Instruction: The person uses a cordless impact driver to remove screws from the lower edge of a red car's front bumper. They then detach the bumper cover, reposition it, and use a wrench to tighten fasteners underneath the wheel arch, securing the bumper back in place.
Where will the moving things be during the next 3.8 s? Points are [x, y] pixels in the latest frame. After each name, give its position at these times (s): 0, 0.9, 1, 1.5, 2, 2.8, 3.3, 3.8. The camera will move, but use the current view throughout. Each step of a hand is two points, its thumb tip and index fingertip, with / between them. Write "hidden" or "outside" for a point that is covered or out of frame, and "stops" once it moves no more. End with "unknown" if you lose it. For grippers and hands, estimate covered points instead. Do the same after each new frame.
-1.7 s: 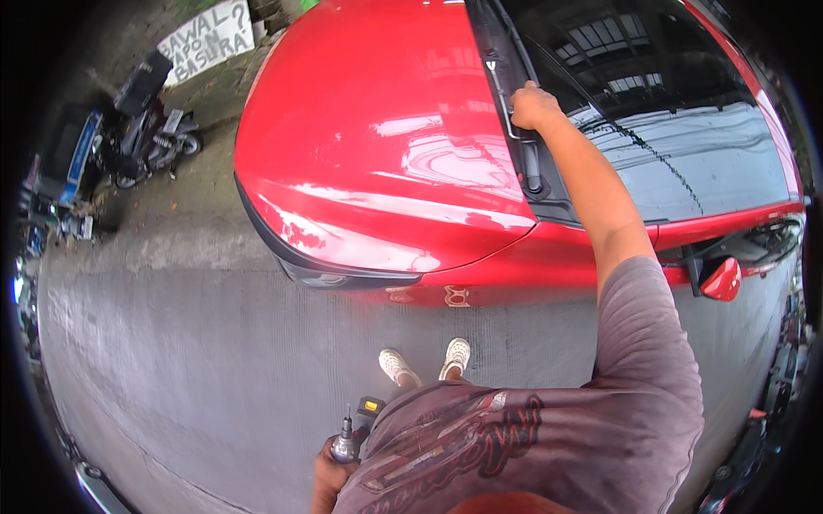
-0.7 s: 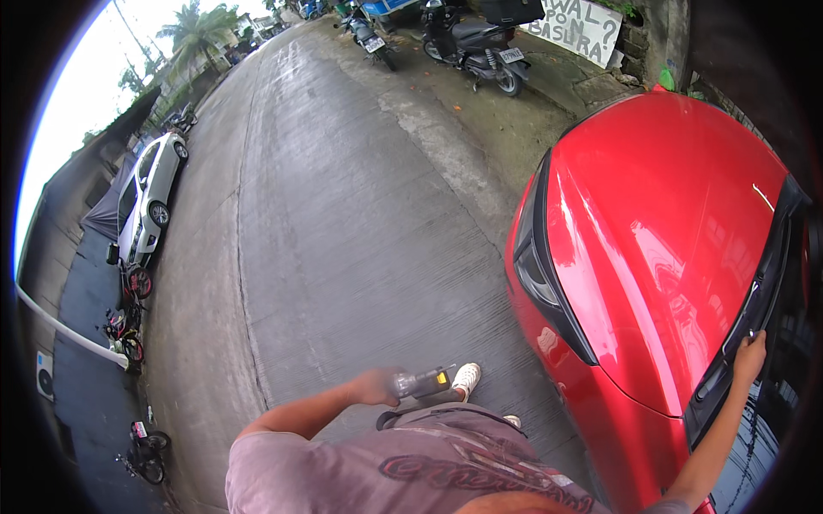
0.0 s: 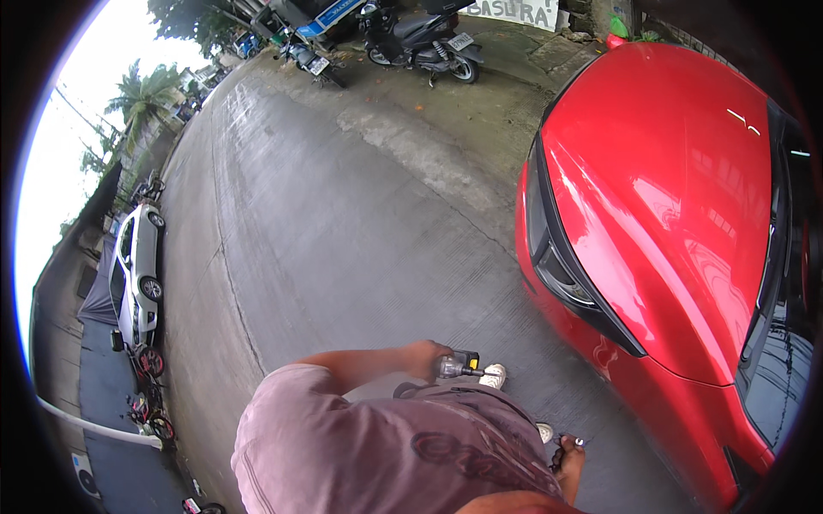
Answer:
black and yellow cordless impact driver: [457, 365] [467, 384] [468, 386] [471, 372] [469, 369] [462, 376] stops
small silver wrench: [577, 442] [562, 357] [565, 354] [580, 332] [576, 337] [574, 340] [579, 339] [580, 330]
left hand: [431, 380]/[452, 362] [456, 380]/[479, 384] [456, 381]/[478, 385] [465, 369]/[481, 370] [462, 365]/[480, 367] [454, 369]/[474, 375] stops
right hand: [563, 437]/[564, 437] [573, 345]/[572, 341] [574, 341]/[574, 337] [578, 330]/[578, 328] [577, 334]/[576, 331] [575, 333]/[572, 332] [578, 331]/[571, 331] [581, 327]/[571, 323]

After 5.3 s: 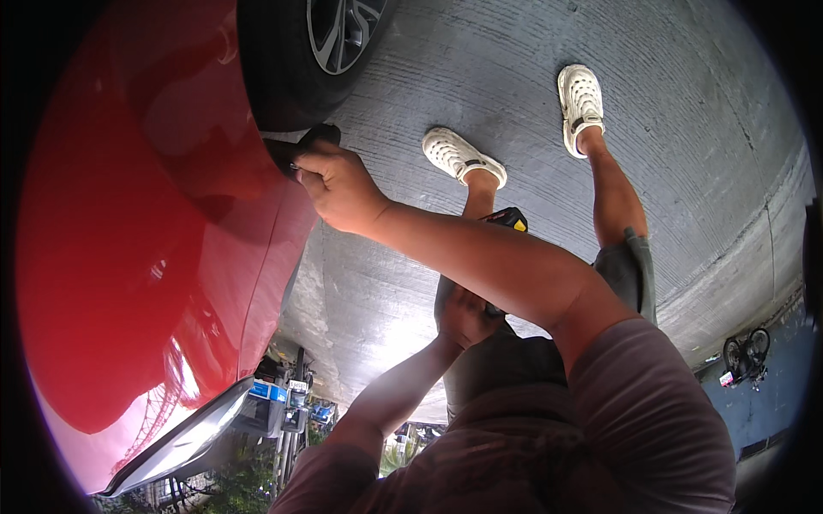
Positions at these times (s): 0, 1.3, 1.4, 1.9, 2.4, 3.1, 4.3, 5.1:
black and yellow cordless impact driver: [499, 263] [489, 307] [489, 307] [492, 252] [494, 283] [491, 245] [487, 301] [489, 243]
small silver wrench: [297, 170] hidden hidden [302, 166] [339, 166] [318, 178] hidden [321, 188]
right hand: [299, 174]/[290, 166] [269, 144]/[267, 150] [281, 156]/[279, 157] [328, 187]/[319, 170] [365, 180]/[329, 159] [338, 199]/[311, 169] [252, 135]/[244, 129] [330, 200]/[338, 204]

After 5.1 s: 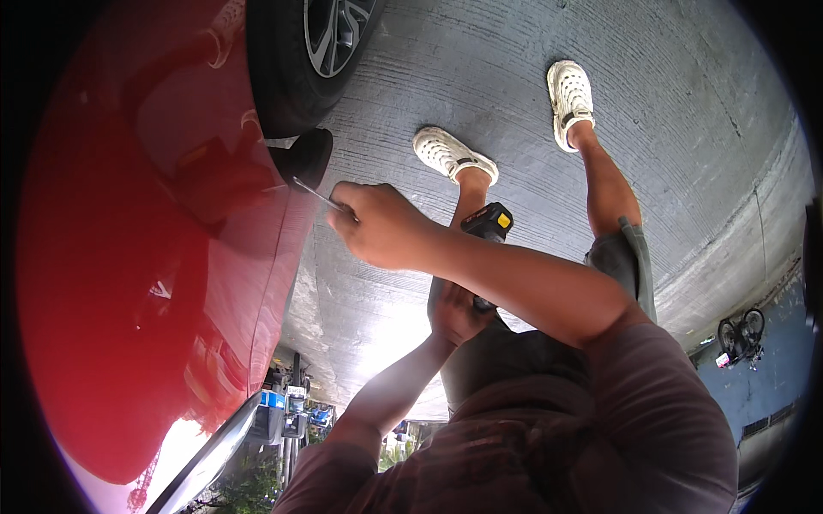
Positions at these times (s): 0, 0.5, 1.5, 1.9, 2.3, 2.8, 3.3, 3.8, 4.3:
black and yellow cordless impact driver: [486, 242] [487, 295] [485, 233] [486, 233] [488, 292] [479, 304] [477, 298] [489, 221] [482, 291]
small silver wrench: [320, 197] [315, 196] [306, 194] [302, 189] [278, 146] hidden hidden hidden hidden
right hand: [330, 209]/[338, 212] [243, 125]/[241, 132] [340, 222]/[319, 187] [341, 228]/[319, 190] [287, 162]/[282, 149] [234, 147]/[238, 144] [282, 171]/[295, 175] [320, 212]/[330, 203] [271, 137]/[269, 135]

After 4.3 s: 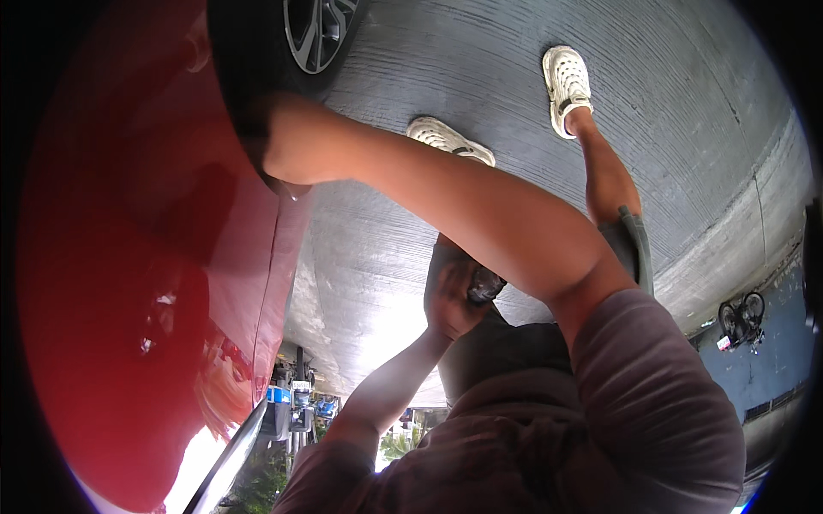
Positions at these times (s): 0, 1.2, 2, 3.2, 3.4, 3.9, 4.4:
black and yellow cordless impact driver: [484, 284] [484, 223] [484, 224] [482, 294] [480, 293] [484, 283] [483, 221]
small silver wrench: hidden [305, 204] [298, 197] hidden hidden [297, 178] [292, 192]
right hand: [260, 138]/[257, 134] [339, 218]/[323, 201] [335, 222]/[323, 202] [270, 159]/[274, 165] [300, 174]/[304, 176] [299, 204]/[301, 197] [324, 213]/[287, 180]

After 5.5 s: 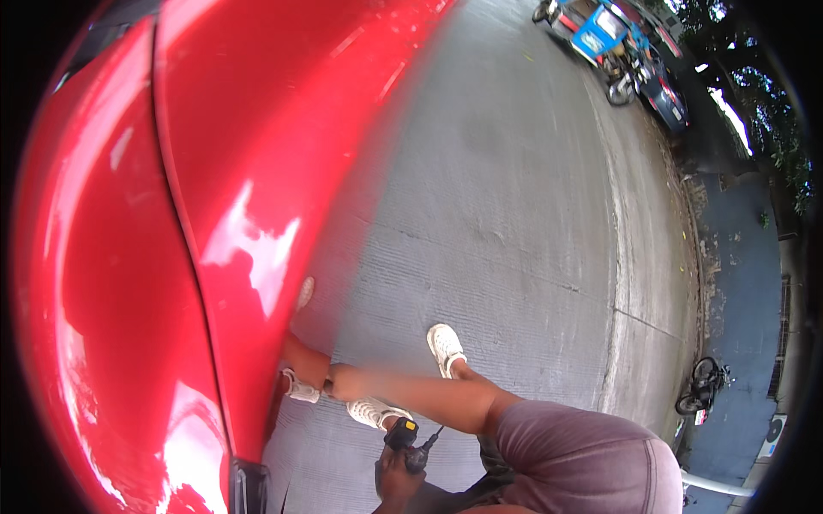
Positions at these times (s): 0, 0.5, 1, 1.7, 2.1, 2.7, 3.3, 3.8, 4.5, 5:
black and yellow cordless impact driver: [408, 445] [391, 450] [395, 437] [355, 391] [341, 398] [346, 396] [349, 394] [345, 409] stops
small silver wrench: hidden hidden hidden [320, 362] [318, 382] [334, 392] [336, 379] [337, 384] [338, 381] [330, 377]
left hand: [421, 472]/[405, 447] [407, 470]/[389, 451] [413, 450]/[391, 432] [354, 401]/[346, 390] [350, 411]/[337, 392] [354, 413]/[335, 395] [363, 412]/[343, 393] [363, 418]/[359, 420] outside outside
right hand: [320, 390]/[313, 384] [316, 395]/[312, 391] [342, 375]/[352, 376] [309, 354]/[293, 344] [316, 378]/[307, 376] [332, 396]/[312, 389] [341, 389]/[313, 372] [341, 394]/[312, 378] [346, 396]/[315, 381] [328, 383]/[309, 379]

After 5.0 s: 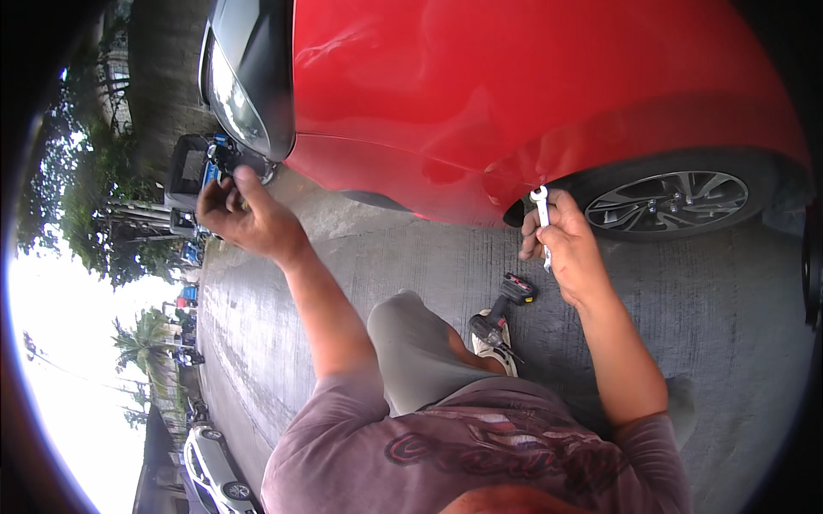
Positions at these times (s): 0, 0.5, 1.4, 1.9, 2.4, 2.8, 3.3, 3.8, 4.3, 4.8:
small silver wrench: [544, 226] [547, 222] [553, 211] [562, 209] [600, 192] [549, 224] [454, 280] [345, 340] [299, 227] [292, 220]
left hand: [244, 169]/[213, 179] [305, 142]/[285, 139] [292, 154]/[287, 147] [292, 156]/[281, 149] [285, 179]/[276, 176] [340, 203]/[368, 194] [376, 189]/[389, 175] [383, 192]/[392, 179] [377, 187]/[392, 176] [355, 187]/[364, 181]
right hand: [535, 224]/[530, 199] [525, 221]/[527, 191] [528, 211]/[529, 198] [535, 207]/[535, 199] [570, 181]/[567, 179] [582, 184]/[582, 188] [617, 189]/[617, 197] [344, 333]/[348, 315] [295, 236]/[307, 214] [288, 237]/[307, 211]

